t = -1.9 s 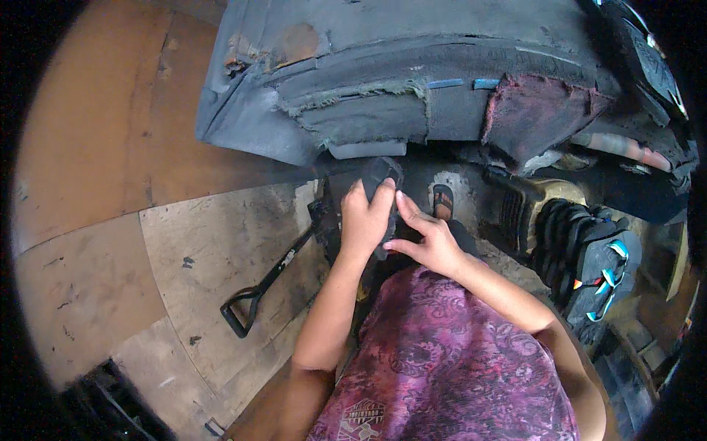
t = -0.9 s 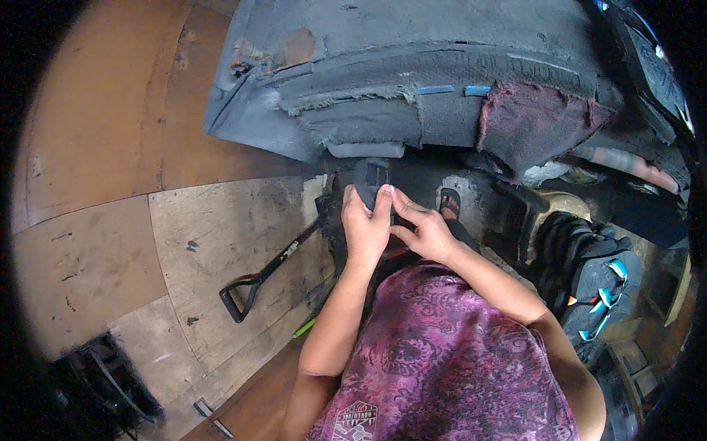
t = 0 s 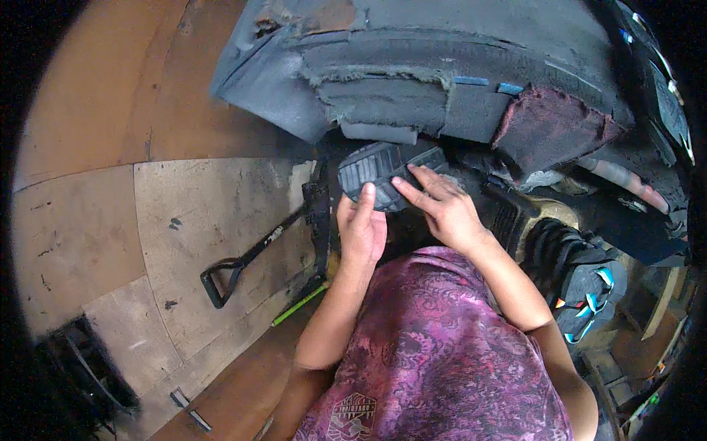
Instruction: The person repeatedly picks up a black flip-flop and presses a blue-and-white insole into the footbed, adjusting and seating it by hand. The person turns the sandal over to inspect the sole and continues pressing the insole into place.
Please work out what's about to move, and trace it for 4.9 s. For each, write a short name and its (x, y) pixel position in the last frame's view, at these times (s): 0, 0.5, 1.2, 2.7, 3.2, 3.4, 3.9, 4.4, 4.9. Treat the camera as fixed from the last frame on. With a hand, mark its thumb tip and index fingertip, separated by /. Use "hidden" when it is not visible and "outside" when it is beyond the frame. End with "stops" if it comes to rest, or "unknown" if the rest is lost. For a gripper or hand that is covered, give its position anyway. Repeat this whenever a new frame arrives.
black flip-flop with blue-and-white strap: (389, 174) (419, 199) (413, 203) (357, 181) (357, 182) (345, 188) (339, 198) (345, 186) (374, 210)
left hand: (369, 187)/(370, 168) (355, 162)/(373, 157) (371, 158)/(388, 156) (325, 204)/(313, 179) (330, 206)/(316, 180) (316, 216)/(300, 187) (295, 233)/(284, 207) (292, 219)/(283, 192) (330, 249)/(317, 233)
right hand: (426, 206)/(399, 182) (445, 231)/(466, 206) (412, 241)/(449, 214) (423, 152)/(415, 144) (424, 152)/(405, 146) (414, 157)/(395, 149) (409, 160)/(395, 152) (416, 158)/(403, 149) (402, 179)/(399, 167)

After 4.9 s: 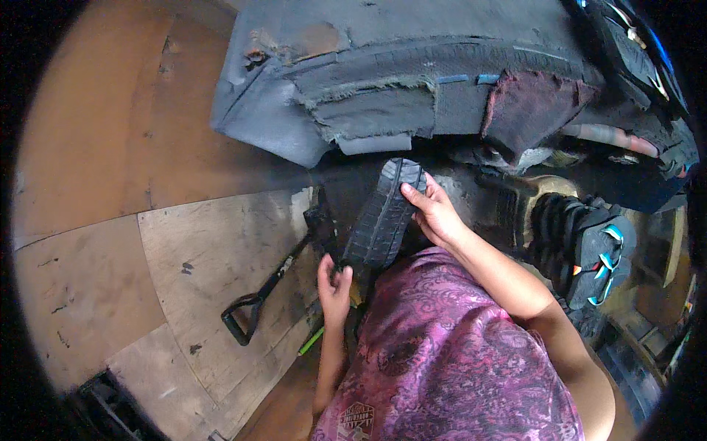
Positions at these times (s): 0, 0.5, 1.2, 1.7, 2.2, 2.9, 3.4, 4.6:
black flip-flop with blue-and-white strap: (381, 220) (387, 207) (395, 216) (392, 214) (401, 209) (391, 197) (405, 214) (388, 192)
left hand: (345, 267)/(330, 255) (375, 175)/(369, 169) (383, 176)/(386, 177) (381, 178)/(382, 171) (387, 168)/(389, 169) (392, 177)/(379, 174) (376, 165)/(385, 165) (396, 173)/(384, 177)
right hand: (403, 185)/(398, 174) (407, 166)/(388, 166) (402, 167)/(386, 170) (393, 166)/(376, 166) (394, 236)/(398, 175) (399, 230)/(392, 179) (396, 192)/(398, 175) (390, 220)/(396, 174)

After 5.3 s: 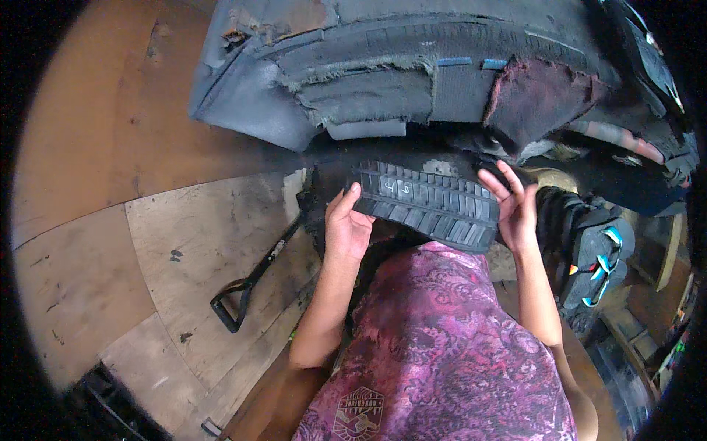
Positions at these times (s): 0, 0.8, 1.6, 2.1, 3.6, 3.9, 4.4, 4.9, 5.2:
black flip-flop with blue-and-white strap: (424, 205) (430, 213) (446, 235) outside outside stops
black flip-flop with blue-and-white strap: hidden hidden hidden hidden (382, 165) (374, 165) (382, 165) (365, 173) (384, 164)
left hand: (354, 184)/(363, 173) (369, 154)/(381, 149) (372, 213)/(390, 186) (325, 167)/(309, 124) (381, 148)/(362, 140) (379, 161)/(355, 147) (384, 148)/(365, 154) (370, 180)/(344, 162) (387, 167)/(363, 160)
right hand: (535, 183)/(496, 162) (456, 286)/(495, 242) (506, 295)/(519, 237) unknown

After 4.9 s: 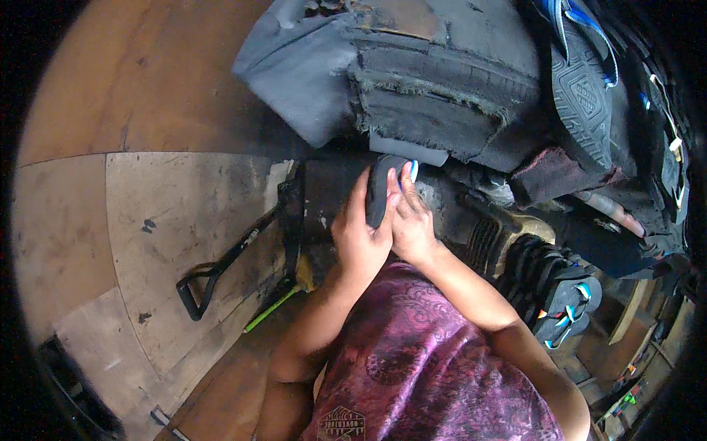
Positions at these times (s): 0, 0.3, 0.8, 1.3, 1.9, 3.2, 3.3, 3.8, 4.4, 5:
black flip-flop with blue-and-white strap: (384, 190) (399, 183) (361, 203) (372, 189) (377, 190) (377, 206) (380, 187) (399, 184) (376, 228) (380, 233)
left hand: (390, 198)/(366, 173) (401, 186)/(376, 172) (367, 223)/(336, 198) (383, 207)/(358, 168) (370, 218)/(347, 183) (390, 249)/(351, 202) (390, 208)/(362, 172) (389, 180)/(379, 170) (376, 267)/(346, 219) (381, 257)/(356, 211)
right hand: (380, 212)/(377, 186) (386, 214)/(392, 176) (366, 228)/(366, 198) (383, 167)/(366, 157) (396, 172)/(402, 167) (388, 183)/(385, 159) (392, 167)/(378, 158) (423, 175)/(420, 176) (393, 201)/(412, 170) (388, 242)/(396, 179)

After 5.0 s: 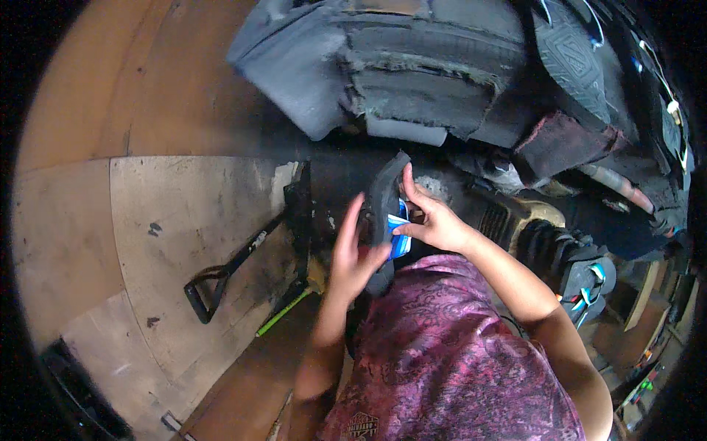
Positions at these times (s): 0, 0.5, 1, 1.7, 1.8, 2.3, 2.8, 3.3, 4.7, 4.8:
black flip-flop with blue-and-white strap: (386, 220) (391, 228) (414, 183) (403, 209) (404, 220) (424, 180) (407, 180) (405, 205) (405, 219) (418, 212)
left hand: (388, 246)/(360, 201) (407, 175)/(405, 159) (419, 180)/(408, 154) (411, 160)/(386, 170) (416, 156)/(397, 159) (427, 164)/(420, 152) (413, 171)/(395, 155) (413, 153)/(396, 154) (419, 157)/(417, 154) (421, 161)/(420, 152)
right hand: (394, 232)/(398, 167) (397, 211)/(399, 157) (422, 207)/(409, 168) (396, 227)/(390, 191) (403, 214)/(396, 181) (432, 206)/(426, 168) (410, 206)/(408, 176) (401, 219)/(397, 181) (412, 186)/(404, 161) (420, 198)/(420, 157)

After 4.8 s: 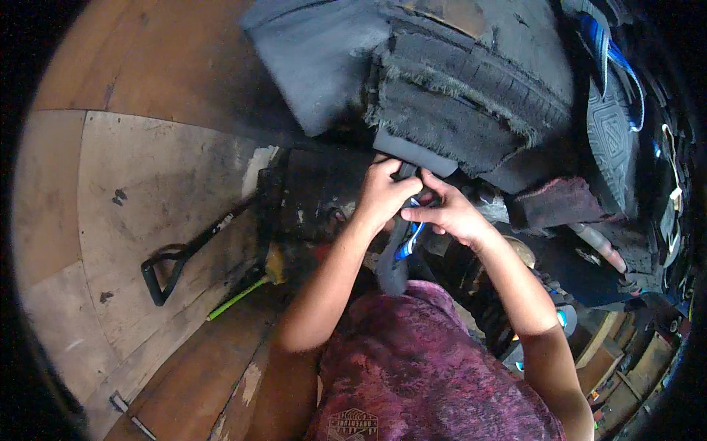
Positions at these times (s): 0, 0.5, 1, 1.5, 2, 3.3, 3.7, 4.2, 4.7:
black flip-flop with blue-and-white strap: (399, 232) (408, 196) (382, 220) (408, 197) (384, 197) (358, 185) (365, 192) (372, 191) (386, 192)
left hand: (414, 181)/(415, 170) (404, 211)/(390, 181) (394, 186)/(383, 177) (408, 208)/(400, 185) (407, 190)/(391, 181) (370, 197)/(356, 167) (388, 198)/(368, 175) (382, 206)/(361, 182) (398, 193)/(385, 178)
right hand: (405, 219)/(412, 175) (407, 212)/(396, 194) (372, 252)/(378, 202) (411, 219)/(400, 192) (381, 232)/(386, 192) (391, 174)/(396, 170) (401, 187)/(393, 178) (398, 186)/(378, 181) (412, 189)/(394, 186)

